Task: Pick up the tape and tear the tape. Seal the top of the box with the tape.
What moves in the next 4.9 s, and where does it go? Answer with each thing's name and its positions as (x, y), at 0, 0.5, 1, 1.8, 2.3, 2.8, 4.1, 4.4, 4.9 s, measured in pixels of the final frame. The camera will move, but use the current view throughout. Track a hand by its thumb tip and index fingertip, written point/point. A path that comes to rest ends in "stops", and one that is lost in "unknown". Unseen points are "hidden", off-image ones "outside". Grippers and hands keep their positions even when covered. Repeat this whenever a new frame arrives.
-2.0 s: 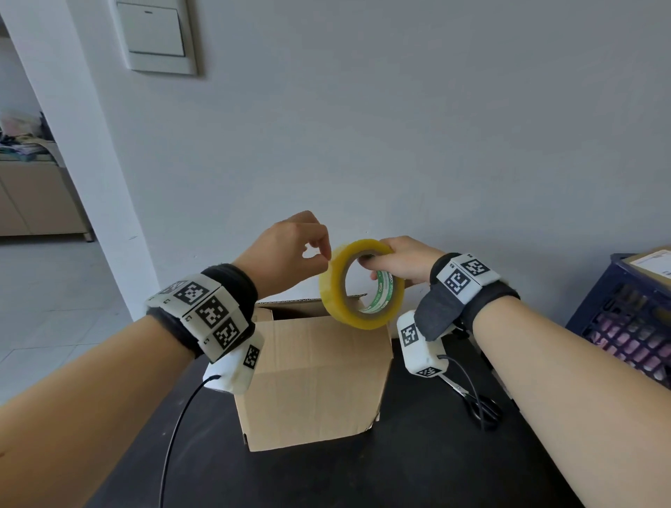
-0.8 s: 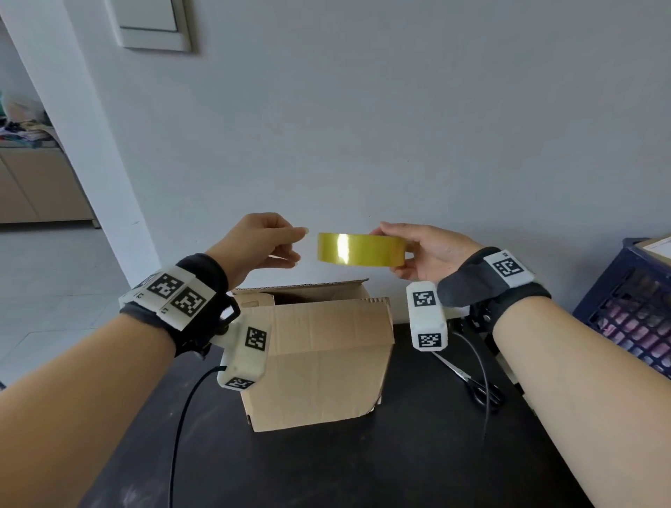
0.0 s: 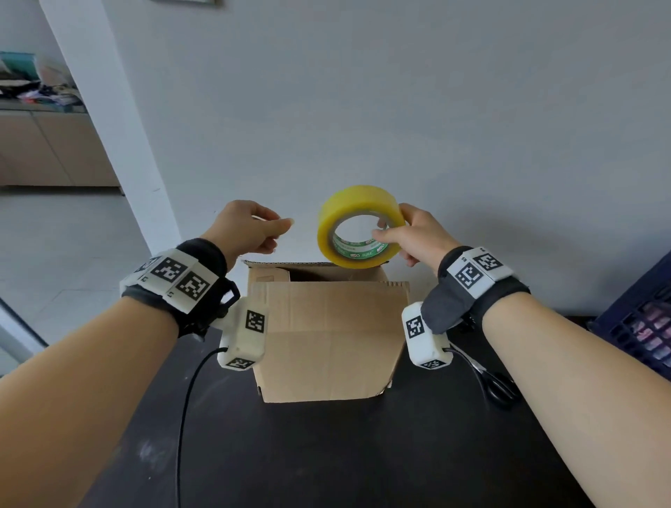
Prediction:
yellow tape roll: (361, 227) (352, 229) (339, 242) (321, 260) (324, 259) (324, 258) (302, 262) (293, 265) (295, 266)
left hand: (292, 217)/(280, 220) (299, 265)/(271, 241) (294, 304)/(289, 266) (287, 277)/(296, 279) (285, 270)/(288, 281) (290, 277)/(286, 283) (239, 281)/(239, 292) (242, 289)/(241, 300) (259, 304)/(247, 289)
right hand: (369, 230)/(377, 225) (362, 236)/(370, 234) (349, 251)/(355, 250) (338, 266)/(338, 258) (340, 268)/(340, 260) (341, 267)/(340, 259) (321, 262)/(320, 248) (316, 262)/(313, 248) (320, 260)/(314, 247)

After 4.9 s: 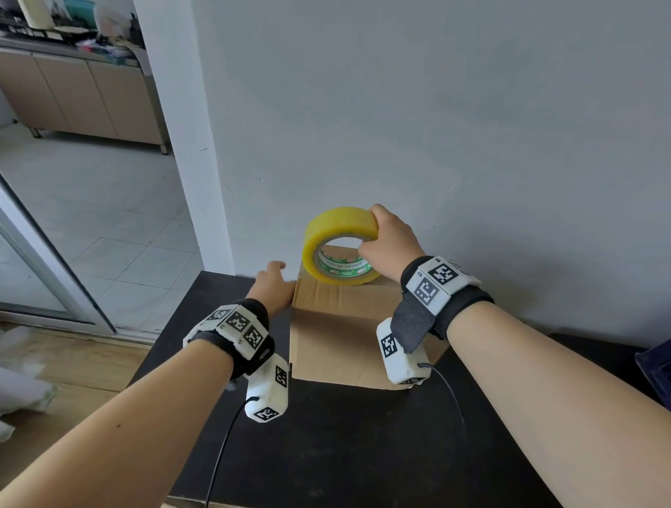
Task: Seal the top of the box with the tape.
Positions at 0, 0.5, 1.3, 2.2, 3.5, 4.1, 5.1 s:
yellow tape roll: (341, 246) (343, 246) (410, 254) (410, 252) (472, 262) (508, 283) (490, 311)
left hand: (295, 279)/(284, 262) (356, 295)/(336, 235) (349, 295)/(320, 233) (348, 248)/(340, 233) (356, 249)/(345, 233) (360, 252)/(348, 235) (381, 267)/(365, 236)
right hand: (367, 244)/(364, 230) (366, 248)/(364, 230) (427, 242)/(410, 223) (408, 200)/(414, 238) (436, 224)/(489, 235) (483, 238)/(511, 254) (467, 268)/(492, 288)

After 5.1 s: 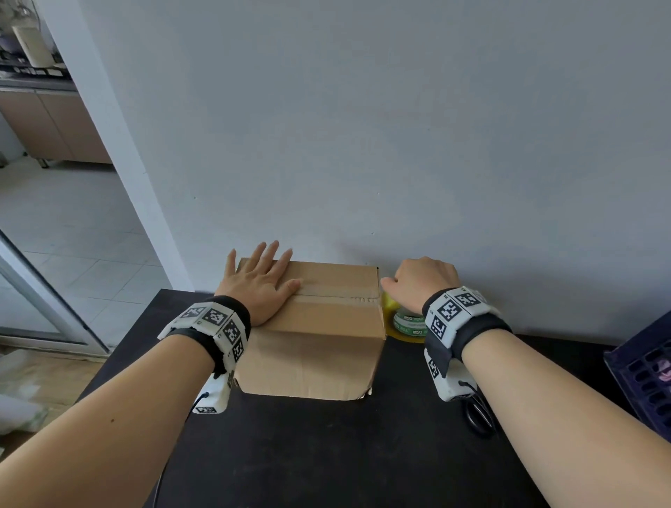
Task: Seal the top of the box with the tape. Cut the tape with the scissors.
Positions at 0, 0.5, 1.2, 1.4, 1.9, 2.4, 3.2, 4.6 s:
yellow tape roll: (411, 316) (412, 309) (425, 319) (418, 332) (404, 331) (407, 331) (404, 331) (428, 287)
left hand: (300, 278)/(291, 247) (380, 284)/(379, 258) (377, 283)/(378, 257) (389, 289)/(378, 258) (378, 302)/(375, 252) (376, 289)/(375, 253) (380, 283)/(377, 253) (422, 275)/(406, 263)
right hand: (389, 274)/(411, 293) (396, 264)/(417, 290) (428, 283)/(452, 296) (422, 294)/(430, 318) (402, 295)/(415, 316) (423, 289)/(440, 322) (438, 359)/(423, 336) (484, 320)/(471, 308)

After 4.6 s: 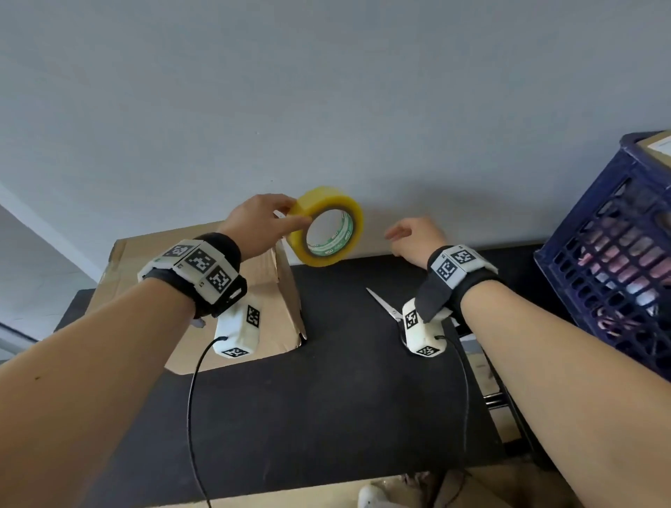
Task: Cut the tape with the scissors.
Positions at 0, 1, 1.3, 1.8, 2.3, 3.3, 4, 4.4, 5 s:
yellow tape roll: (325, 226) (318, 229) (320, 227) (320, 226) (320, 223) (324, 219) (320, 222) (323, 216) (378, 288)
black-handled scissors: (399, 317) (359, 317) (337, 324) (290, 307) (284, 302) (305, 287) (301, 282) (347, 292) (419, 311)
left hand: (310, 215)/(300, 206) (300, 213)/(298, 215) (300, 211)/(296, 214) (301, 213)/(295, 216) (301, 210)/(293, 211) (309, 206)/(298, 204) (306, 204)/(296, 210) (307, 198)/(298, 206) (371, 267)/(362, 282)
right hand: (396, 248)/(384, 239) (375, 337)/(385, 343) (339, 326)/(372, 346) (315, 304)/(339, 338) (305, 299)/(334, 331) (309, 284)/(336, 316) (299, 285)/(328, 313) (345, 295)/(370, 313) (409, 323)/(433, 336)

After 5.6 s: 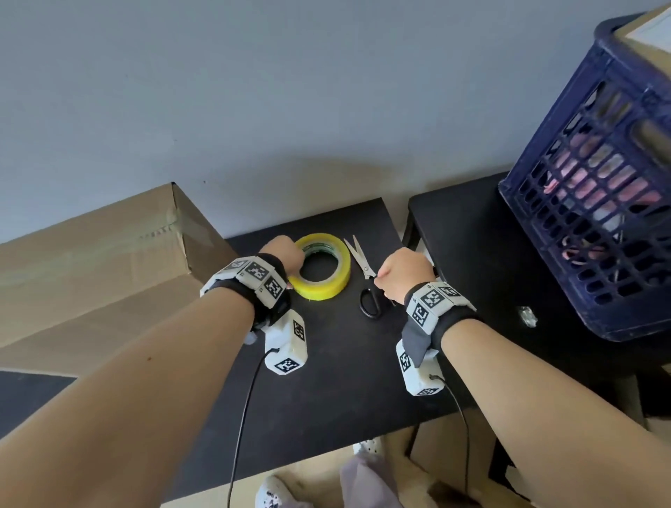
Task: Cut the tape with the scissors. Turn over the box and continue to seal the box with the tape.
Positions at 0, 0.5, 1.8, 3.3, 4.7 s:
yellow tape roll: (319, 266) (320, 266) (320, 266) (320, 266) (320, 200)
brown cardboard box: (110, 281) (110, 281) (103, 293) (93, 301) (93, 301)
left hand: (296, 256)/(294, 260) (210, 172)/(227, 168) (7, 281)/outside (278, 231)/(269, 234) (256, 173)/(267, 199)
right hand: (382, 279)/(386, 288) (293, 243)/(294, 257) (94, 270)/(161, 228) (353, 249)/(344, 253) (333, 199)/(340, 185)

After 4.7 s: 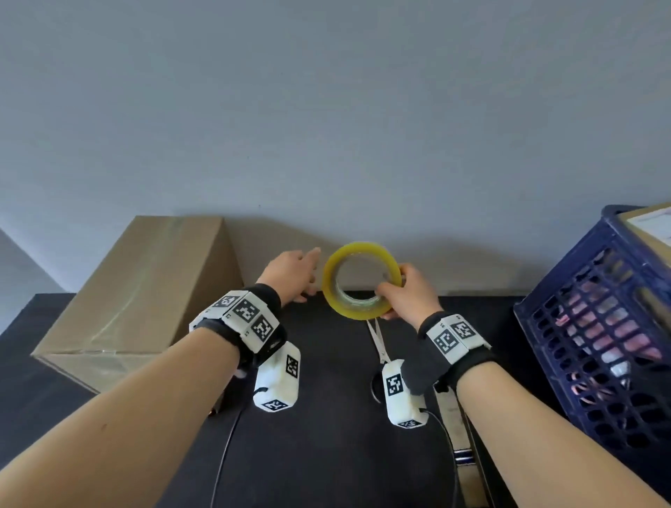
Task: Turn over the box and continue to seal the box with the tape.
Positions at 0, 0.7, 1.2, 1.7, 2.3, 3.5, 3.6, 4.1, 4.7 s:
yellow tape roll: (362, 281) (307, 215) (225, 209) (125, 221) (130, 278) (177, 380) (178, 380) (182, 380) (186, 385)
left hand: (319, 247)/(319, 269) (253, 231)/(260, 249) (157, 213)/(149, 233) (86, 216)/(74, 253) (37, 239)/(24, 271) (10, 320)/outside (11, 324)/outside (16, 325)/outside (22, 322)/(10, 350)
right hand: (374, 283)/(381, 273) (325, 224)/(330, 210) (252, 228)/(255, 213) (183, 236)/(178, 217) (138, 267)/(156, 238) (152, 323)/(219, 327) (151, 325)/(218, 325) (145, 339)/(222, 330) (153, 340)/(225, 330)

